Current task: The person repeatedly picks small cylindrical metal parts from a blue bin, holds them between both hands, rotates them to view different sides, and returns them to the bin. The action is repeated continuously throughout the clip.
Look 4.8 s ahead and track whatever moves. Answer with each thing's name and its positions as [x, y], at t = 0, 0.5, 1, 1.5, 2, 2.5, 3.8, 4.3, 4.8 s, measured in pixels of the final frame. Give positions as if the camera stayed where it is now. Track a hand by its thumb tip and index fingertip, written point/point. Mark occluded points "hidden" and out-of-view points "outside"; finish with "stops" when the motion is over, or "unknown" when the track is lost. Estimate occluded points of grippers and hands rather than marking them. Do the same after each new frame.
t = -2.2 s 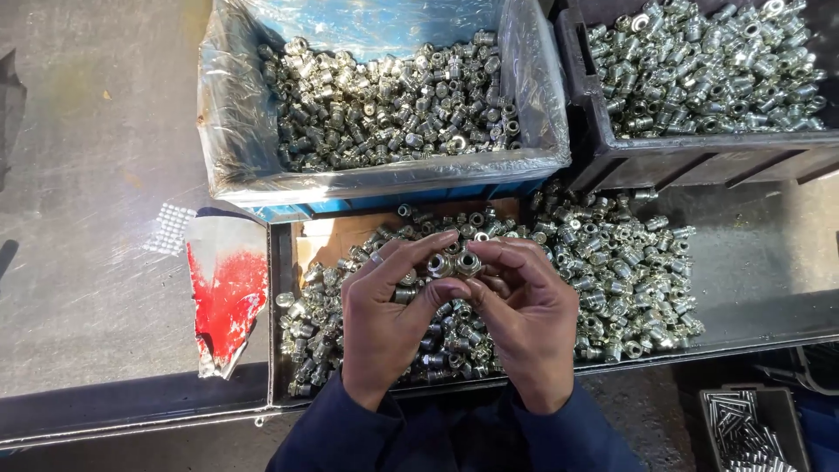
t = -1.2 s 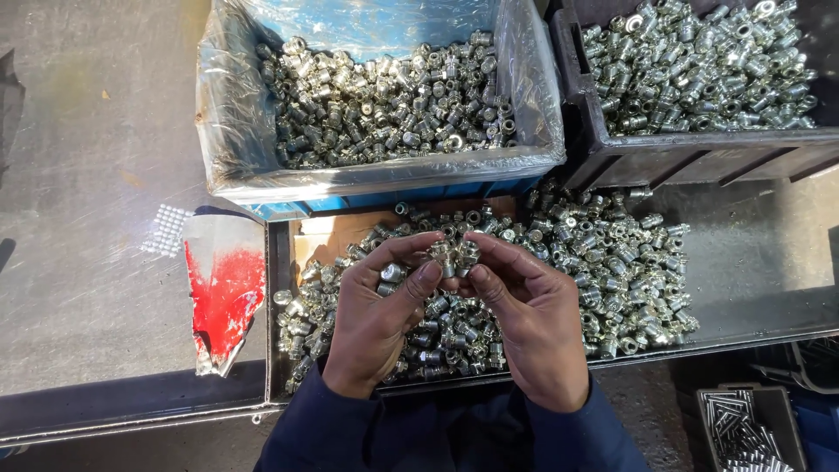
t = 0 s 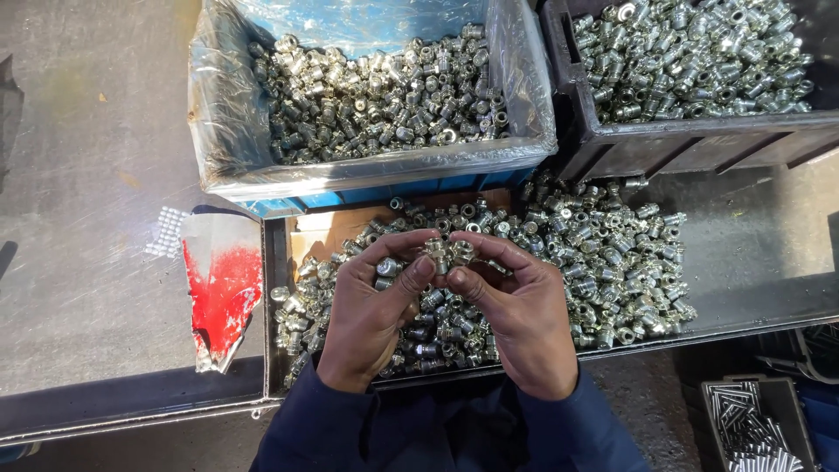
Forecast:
silver threaded metal fitting: [388, 267] [387, 262] [407, 250] [414, 259] [418, 257] [434, 264] [436, 272] [432, 274] hidden
silver threaded metal fitting: hidden hidden hidden [409, 284] [454, 263] [455, 260] [458, 264] [453, 267] hidden
left hand: [432, 265]/[435, 236] [411, 240]/[432, 230] [410, 245]/[421, 229] [395, 247]/[417, 236] [432, 258]/[439, 240] [447, 282]/[424, 266] [428, 278]/[435, 250] [432, 286]/[440, 256] [405, 254]/[397, 216]
right hand: [453, 276]/[455, 239] [470, 260]/[462, 235] [419, 282]/[416, 250] [421, 292]/[423, 269] [450, 278]/[446, 257] [446, 278]/[455, 247] [467, 281]/[463, 240] [452, 291]/[453, 247] [411, 310]/[411, 258]

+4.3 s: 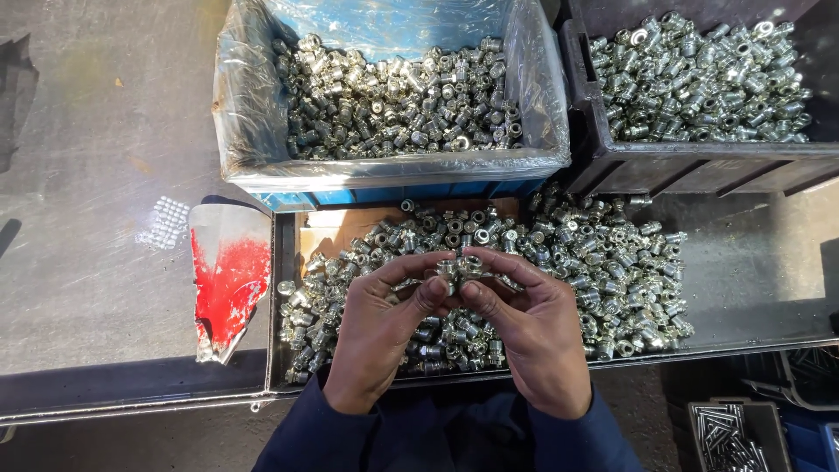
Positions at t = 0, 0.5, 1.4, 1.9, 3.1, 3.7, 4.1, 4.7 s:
silver threaded metal fitting: hidden hidden hidden hidden hidden [401, 139] [441, 252] [454, 282]
silver threaded metal fitting: hidden hidden hidden hidden hidden hidden [468, 261] [481, 278]
left hand: [448, 286]/[454, 258] [420, 254]/[414, 217] [390, 168]/[411, 139] [409, 126]/[403, 124] [407, 147]/[404, 153] [437, 144]/[419, 126] [455, 256]/[456, 229] [477, 306]/[466, 249]
right hand: [467, 292]/[468, 249] [422, 309]/[424, 258] [505, 262]/[493, 257] [492, 271]/[486, 230] [494, 282]/[485, 242] [487, 251]/[494, 203] [456, 268]/[466, 224] [470, 296]/[484, 252]

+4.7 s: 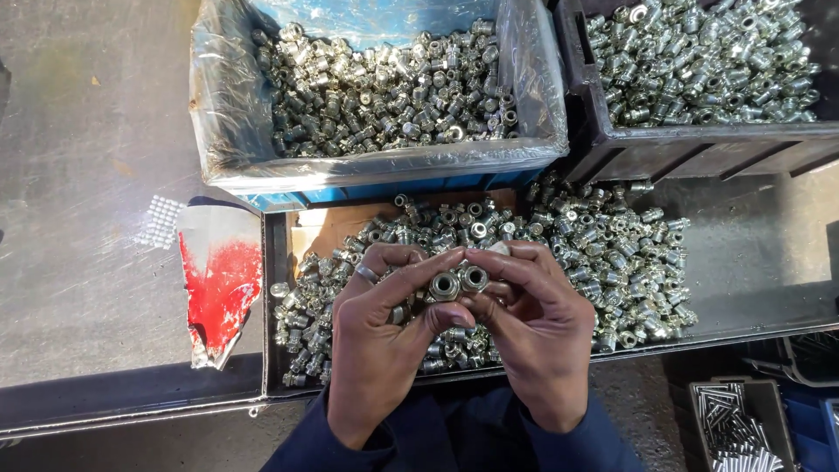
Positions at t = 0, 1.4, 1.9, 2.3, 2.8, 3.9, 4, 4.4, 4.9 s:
silver threaded metal fitting: [444, 285] [435, 267] [439, 266] hidden hidden hidden hidden hidden hidden
silver threaded metal fitting: [473, 278] [460, 265] [458, 262] hidden hidden hidden hidden hidden hidden
silver threaded metal fitting: hidden hidden hidden hidden [420, 278] [450, 277] stops
silver threaded metal fitting: hidden hidden hidden hidden [448, 265] [481, 261] [478, 271] stops
left hand: [469, 309]/[456, 250] [440, 285]/[442, 249] [441, 277]/[447, 244] [396, 241]/[422, 225] [440, 276]/[448, 231] [469, 298]/[462, 257] [469, 301]/[459, 247] [456, 299]/[453, 247] [440, 286]/[447, 247]
right hand: [463, 297]/[476, 251] [462, 295]/[466, 246] [465, 283]/[465, 247] [450, 278]/[457, 235] [443, 288]/[449, 254] [472, 284]/[481, 246] [471, 292]/[480, 254] [478, 298]/[480, 249] [480, 291]/[476, 249]

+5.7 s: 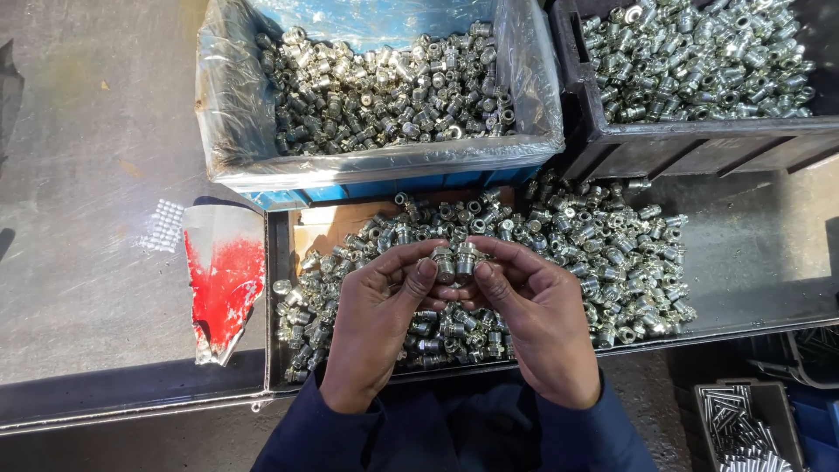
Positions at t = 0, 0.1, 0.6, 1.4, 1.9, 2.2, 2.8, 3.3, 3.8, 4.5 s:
silver threaded metal fitting: hidden hidden hidden hidden [386, 151] [405, 189] [447, 271] [438, 272] stops
left hand: [437, 266]/[449, 244] [434, 258]/[439, 233] [421, 151]/[421, 116] [406, 151]/[410, 158] [431, 150]/[425, 161] [466, 263]/[455, 273] [458, 289]/[452, 254] [449, 289]/[451, 257] [438, 285]/[446, 249] [443, 288]/[452, 260]
right hand: [479, 272]/[470, 240] [480, 261]/[466, 233] [503, 254]/[483, 232] [530, 259]/[508, 245] [474, 259]/[467, 219] [457, 276]/[451, 246] [463, 286]/[465, 256] stops

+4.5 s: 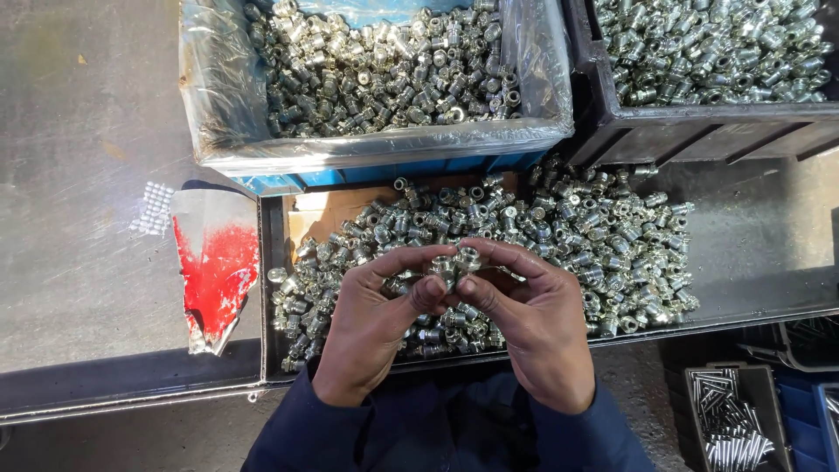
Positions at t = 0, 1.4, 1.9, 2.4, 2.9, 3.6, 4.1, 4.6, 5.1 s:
silver threaded metal fitting: hidden [427, 287] [443, 284] [440, 270] [437, 271] [440, 269] hidden hidden hidden
left hand: [445, 284]/[453, 253] [453, 301]/[432, 270] [455, 299]/[447, 260] [439, 290]/[440, 247] [431, 283]/[436, 245] [435, 280]/[440, 244] [414, 215]/[411, 183] [386, 138]/[396, 137] [356, 142]/[368, 147]
right hand: [465, 286]/[468, 244] [446, 286]/[454, 254] [464, 299]/[471, 256] [473, 289]/[467, 247] [472, 291]/[466, 250] [475, 288]/[469, 248] [486, 257]/[483, 216] [543, 253]/[538, 220] [565, 264]/[553, 232]

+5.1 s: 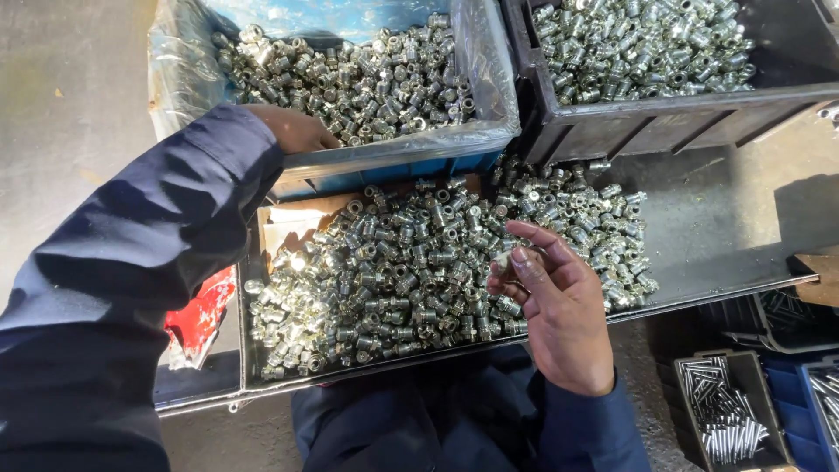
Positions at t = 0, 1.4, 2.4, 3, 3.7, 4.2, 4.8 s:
silver threaded metal fitting: hidden [389, 237] [401, 242] [412, 248] [410, 250] [410, 248] hidden
silver threaded metal fitting: hidden [436, 215] [422, 244] [435, 244] [433, 246] [431, 245] hidden
left hand: [330, 158]/[343, 162] [393, 199]/[414, 214] [417, 258]/[387, 258] [409, 265]/[413, 232] [414, 267]/[416, 235] [403, 254]/[414, 229] [388, 228]/[386, 192]
right hand: [521, 256]/[510, 228] [444, 230]/[443, 209] [415, 262]/[421, 230] [433, 271]/[437, 226] [431, 272]/[435, 229] [441, 258]/[435, 224] [392, 299]/[396, 246]

